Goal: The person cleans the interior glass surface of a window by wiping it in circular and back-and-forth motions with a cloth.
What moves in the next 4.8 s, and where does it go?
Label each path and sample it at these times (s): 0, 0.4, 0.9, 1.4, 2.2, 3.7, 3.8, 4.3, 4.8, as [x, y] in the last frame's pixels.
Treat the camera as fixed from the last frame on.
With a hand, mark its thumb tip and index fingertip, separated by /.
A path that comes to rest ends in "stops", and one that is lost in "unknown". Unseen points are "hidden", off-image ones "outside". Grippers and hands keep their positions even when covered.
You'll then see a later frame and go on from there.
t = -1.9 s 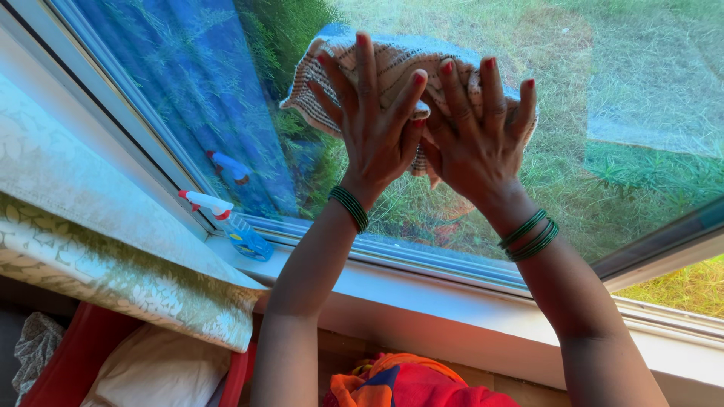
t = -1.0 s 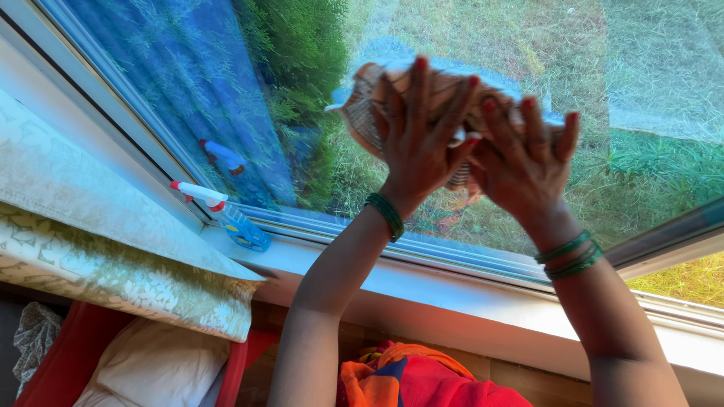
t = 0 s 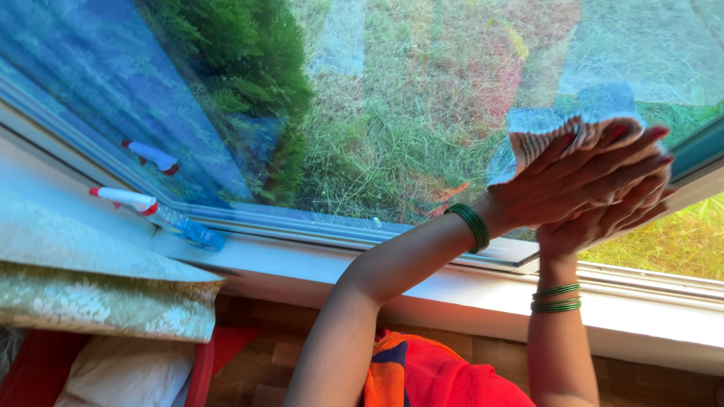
white striped cleaning cloth: [583, 164] [537, 168] [475, 142] [397, 141] [308, 190] [683, 57] [684, 61] [600, 178] [551, 179]
left hand: [590, 165]/[627, 146] [560, 193]/[593, 168] [514, 167]/[532, 130] [397, 146]/[383, 110] [293, 192]/[262, 174] outside outside [624, 203]/[649, 170] [570, 191]/[595, 162]
right hand: [581, 190]/[644, 174] [536, 199]/[582, 181] [487, 184]/[514, 160] [400, 166]/[404, 139] [320, 201]/[297, 184] [687, 105]/outside [668, 124]/outside [576, 193]/[643, 189] [512, 192]/[583, 191]

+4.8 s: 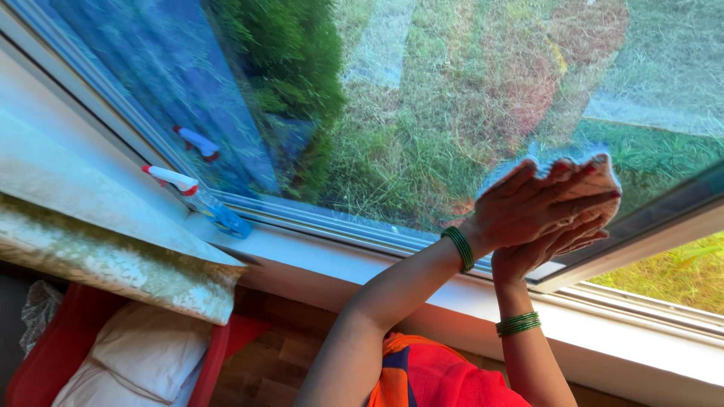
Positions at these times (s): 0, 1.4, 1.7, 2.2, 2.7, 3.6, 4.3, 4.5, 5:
white striped cleaning cloth: [557, 198] [304, 189] [336, 209] [411, 131] [442, 185] [566, 147] [632, 199] [598, 219] [545, 204]
left hand: [575, 212]/[600, 184] [288, 189]/[266, 172] [322, 202]/[298, 186] [427, 139]/[414, 100] [464, 194]/[454, 163] [591, 170]/[601, 122] [651, 225]/[693, 191] [610, 226]/[651, 206] [566, 225]/[598, 199]
right hand: [518, 208]/[588, 213] [324, 199]/[292, 184] [355, 220]/[331, 204] [440, 162]/[446, 132] [467, 205]/[469, 187] [561, 187]/[608, 166] [601, 227]/[654, 230] [570, 229]/[620, 237] [515, 219]/[575, 224]

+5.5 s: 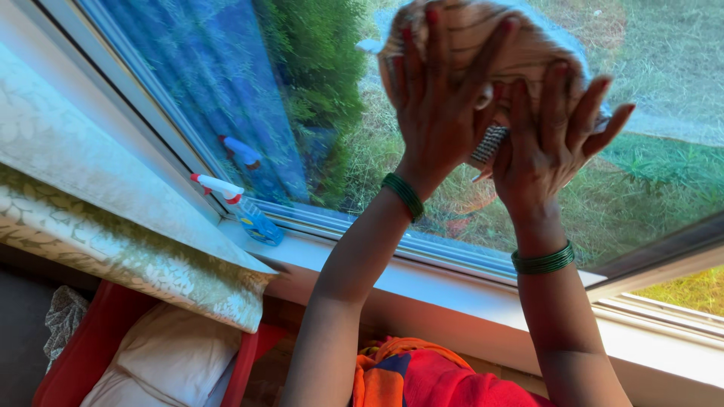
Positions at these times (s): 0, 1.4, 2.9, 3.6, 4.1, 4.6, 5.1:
white striped cleaning cloth: [486, 74] [362, 125] [509, 122] [497, 227] [496, 234] [660, 189] [612, 243]
left hand: [504, 91]/[504, 44] [361, 133]/[340, 101] [506, 133]/[485, 89] [513, 241]/[518, 218] [511, 244]/[519, 226] [660, 216]/[693, 187] [583, 229]/[644, 238]
right hand: [508, 123]/[516, 91] [390, 155]/[377, 131] [534, 153]/[533, 132] [509, 249]/[513, 233] [515, 253]/[515, 237] [626, 225]/[681, 209] [576, 246]/[627, 254]

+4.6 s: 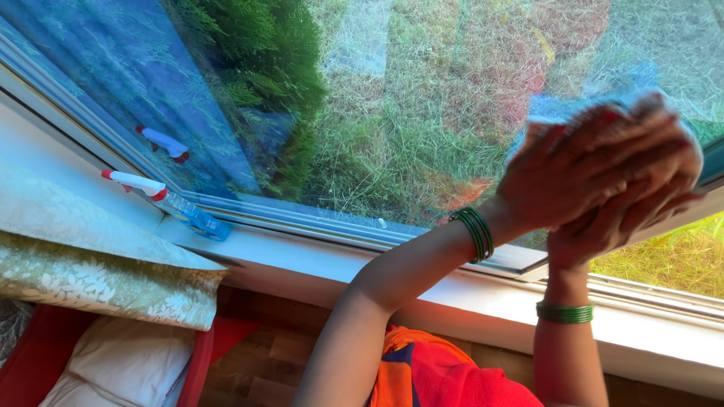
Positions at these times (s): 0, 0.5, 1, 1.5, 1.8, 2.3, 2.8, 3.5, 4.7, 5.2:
white striped cleaning cloth: [617, 153] [574, 213] [523, 223] [440, 196] [385, 200] [340, 216] [356, 234] [458, 176] [472, 237] [548, 181]
left hand: [617, 182]/[648, 148] [544, 201]/[604, 206] [529, 229]/[563, 220] [450, 206]/[461, 185] [387, 205]/[381, 182] [332, 217]/[313, 198] [345, 238]/[329, 215] [448, 186]/[453, 165] [463, 248]/[479, 229] [550, 203]/[565, 178]
right hand: [584, 193]/[637, 173] [541, 219]/[590, 224] [500, 231]/[548, 230] [447, 221]/[461, 201] [404, 216]/[400, 200] [361, 229]/[338, 213] [374, 248]/[356, 233] [481, 196]/[477, 180] [489, 253]/[485, 239] [545, 211]/[573, 186]

